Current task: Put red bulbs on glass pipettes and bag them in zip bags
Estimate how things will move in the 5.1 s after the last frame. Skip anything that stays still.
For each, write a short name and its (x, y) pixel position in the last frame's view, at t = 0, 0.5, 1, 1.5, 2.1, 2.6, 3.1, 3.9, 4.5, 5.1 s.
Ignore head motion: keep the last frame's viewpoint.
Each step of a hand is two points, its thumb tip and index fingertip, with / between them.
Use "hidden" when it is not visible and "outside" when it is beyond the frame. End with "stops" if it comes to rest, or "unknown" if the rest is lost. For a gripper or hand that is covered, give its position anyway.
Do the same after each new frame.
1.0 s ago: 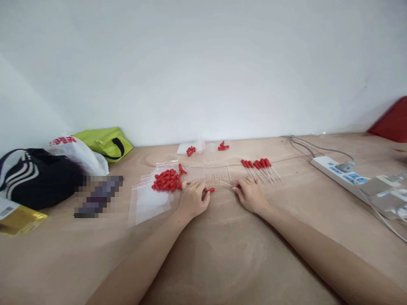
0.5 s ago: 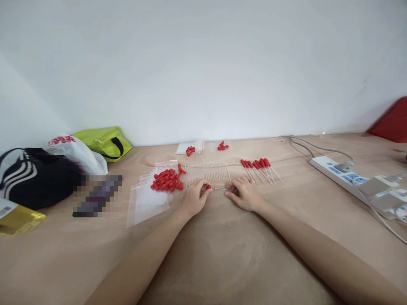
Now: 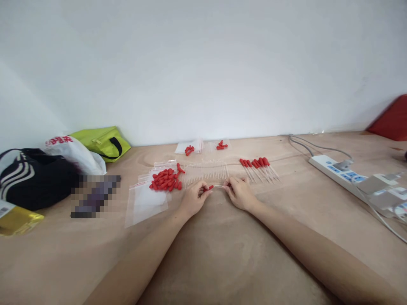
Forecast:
red rubber bulb: (209, 188) (209, 192) (210, 195) (209, 192) (210, 176) (240, 162) stops
glass pipette: (225, 187) (223, 191) (224, 194) (223, 192) (224, 182) (247, 172) hidden hidden (247, 172) (247, 172)
red rubber bulb: hidden hidden hidden hidden hidden hidden (187, 178) (206, 189) (208, 189) (210, 195)
left hand: (210, 191)/(209, 191) (212, 192)/(216, 191) (214, 196)/(215, 198) (211, 192)/(213, 194) (205, 187)/(205, 178) (185, 182)/(177, 183) (187, 181)/(185, 182) (207, 190)/(208, 190) (207, 190)/(211, 189) (211, 195)/(213, 197)
right hand: (224, 186)/(225, 188) (222, 191)/(224, 193) (222, 192)/(223, 195) (221, 192)/(221, 193) (227, 184)/(228, 187) (240, 171)/(242, 173) (231, 171)/(234, 171) (238, 166)/(240, 168) (225, 190)/(222, 190) (223, 190)/(221, 192)

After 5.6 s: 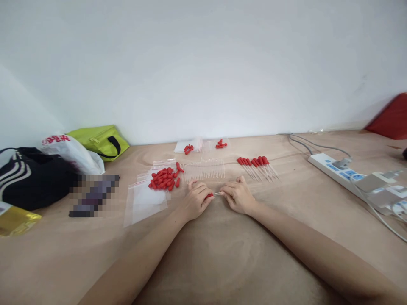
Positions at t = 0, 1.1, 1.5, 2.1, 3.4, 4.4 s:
red rubber bulb: (209, 196) (236, 161) stops
glass pipette: (223, 194) (242, 170) hidden hidden (244, 171) (244, 171)
glass pipette: hidden hidden hidden (222, 168) (226, 192) (224, 196)
left hand: (212, 197)/(212, 199) (185, 181)/(180, 178) (180, 181)/(174, 179) (209, 190)/(211, 187) (214, 194)/(216, 197) (215, 197)/(214, 199)
right hand: (222, 192)/(221, 196) (239, 168)/(240, 167) (242, 167)/(244, 167) (223, 167)/(226, 171) (231, 190)/(222, 191) (230, 196)/(226, 199)

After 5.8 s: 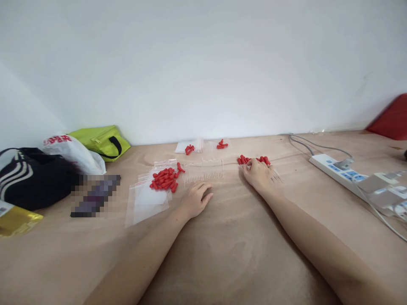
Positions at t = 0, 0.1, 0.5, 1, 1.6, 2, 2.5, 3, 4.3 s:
red rubber bulb: (182, 171) (182, 171) (182, 171) (182, 170) (208, 188) (208, 190) (210, 194) (211, 196) (250, 158)
glass pipette: hidden hidden (223, 170) (223, 170) (225, 173) (222, 188) (223, 192) (224, 194) (255, 168)
left hand: (210, 194)/(213, 190) (211, 194)/(213, 192) (211, 195)/(213, 193) (180, 169)/(184, 170) (208, 189)/(211, 183) (212, 192)/(213, 190) (211, 193)/(214, 196) (212, 196)/(213, 199) (209, 193)/(212, 192)
right hand: (245, 165)/(248, 167) (239, 167)/(242, 169) (223, 167)/(227, 170) (225, 170)/(228, 173) (229, 177)/(227, 177) (230, 190)/(222, 188) (228, 191)/(221, 192) (227, 193)/(224, 196) (253, 165)/(255, 166)

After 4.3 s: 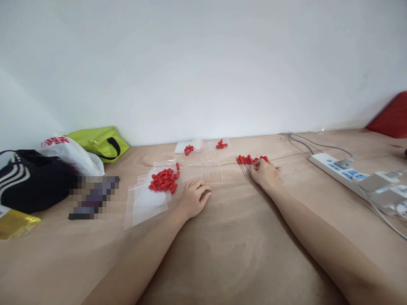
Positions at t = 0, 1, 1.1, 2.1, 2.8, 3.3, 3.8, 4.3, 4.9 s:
red rubber bulb: (178, 166) (178, 164) (178, 163) (208, 190) (210, 195) (210, 198) (210, 195) (236, 161) (231, 161)
glass pipette: hidden (222, 168) (223, 168) (224, 189) (223, 193) (223, 197) (223, 197) (241, 171) (236, 170)
left hand: (209, 194)/(211, 193) (178, 164)/(179, 167) (178, 165)/(179, 166) (210, 192)/(212, 187) (212, 195)/(214, 198) (214, 200)/(213, 201) (212, 197)/(213, 198) stops
right hand: (253, 165)/(255, 166) (225, 172)/(228, 176) (226, 172)/(229, 176) (227, 191)/(223, 190) (226, 193)/(220, 195) (223, 197)/(222, 201) (218, 197)/(219, 199) (239, 167)/(240, 167) (229, 168)/(233, 169)

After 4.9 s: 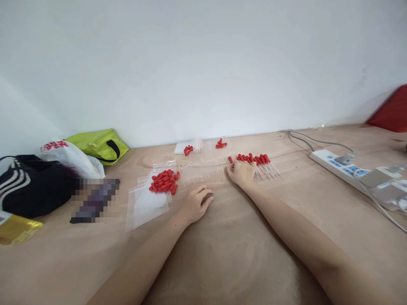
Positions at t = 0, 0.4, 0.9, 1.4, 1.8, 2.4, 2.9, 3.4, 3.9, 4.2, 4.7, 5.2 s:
red rubber bulb: hidden hidden hidden (205, 195) (207, 194) (211, 199) (210, 201) (209, 198) (261, 157) hidden hidden hidden
glass pipette: hidden hidden (227, 184) (223, 190) (222, 191) (222, 195) (223, 198) (223, 198) (269, 168) hidden hidden hidden
row of glass pipettes: (200, 175) (200, 175) (200, 175) (200, 175) (200, 175) (200, 175) (200, 175) (200, 175) (200, 175) (200, 175) (203, 173) (209, 174)
left hand: (212, 198)/(214, 195) (179, 184)/(176, 182) (189, 186)/(190, 188) (208, 195)/(207, 197) (212, 195)/(211, 191) (214, 200)/(213, 201) (216, 201)/(214, 204) (213, 200)/(214, 194) (211, 198)/(214, 193) (211, 197)/(213, 192) (203, 178)/(201, 169) (211, 181)/(207, 170)
right hand: (229, 167)/(233, 168) (237, 166)/(238, 168) (233, 186)/(237, 188) (226, 191)/(229, 190) (224, 190)/(227, 192) (224, 194)/(226, 197) (222, 196)/(224, 201) (220, 197)/(222, 198) (259, 163)/(260, 166) (250, 165)/(251, 167) (210, 173)/(209, 168) (209, 186)/(210, 173)

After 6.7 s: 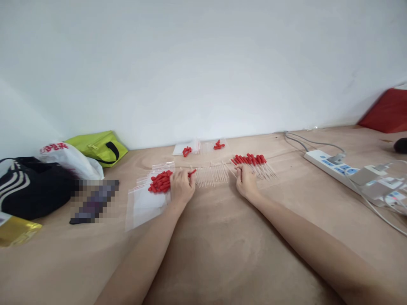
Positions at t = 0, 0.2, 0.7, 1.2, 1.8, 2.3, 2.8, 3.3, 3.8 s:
red rubber bulb: (192, 173) (208, 194) (209, 194) (210, 198) (211, 202) (208, 191) (250, 159) hidden hidden
glass pipette: (233, 174) (227, 185) (223, 192) (223, 197) (224, 201) (223, 192) (257, 169) hidden hidden
red rubber bulb: hidden (180, 182) (180, 182) (180, 182) (180, 182) (182, 183) (183, 184) (184, 185) (211, 194)
left hand: (192, 175)/(192, 174) (206, 195)/(209, 186) (209, 195)/(212, 195) (211, 197)/(213, 199) (215, 202)/(214, 204) (206, 194)/(209, 187) (204, 193)/(202, 188) (187, 185)/(180, 187) (209, 194)/(213, 190)
right hand: (238, 170)/(235, 169) (233, 188)/(227, 188) (227, 195)/(222, 195) (225, 196)/(223, 198) (224, 200)/(222, 204) (226, 192)/(222, 193) (250, 166)/(251, 167) (230, 171)/(231, 172) (238, 176)/(234, 172)

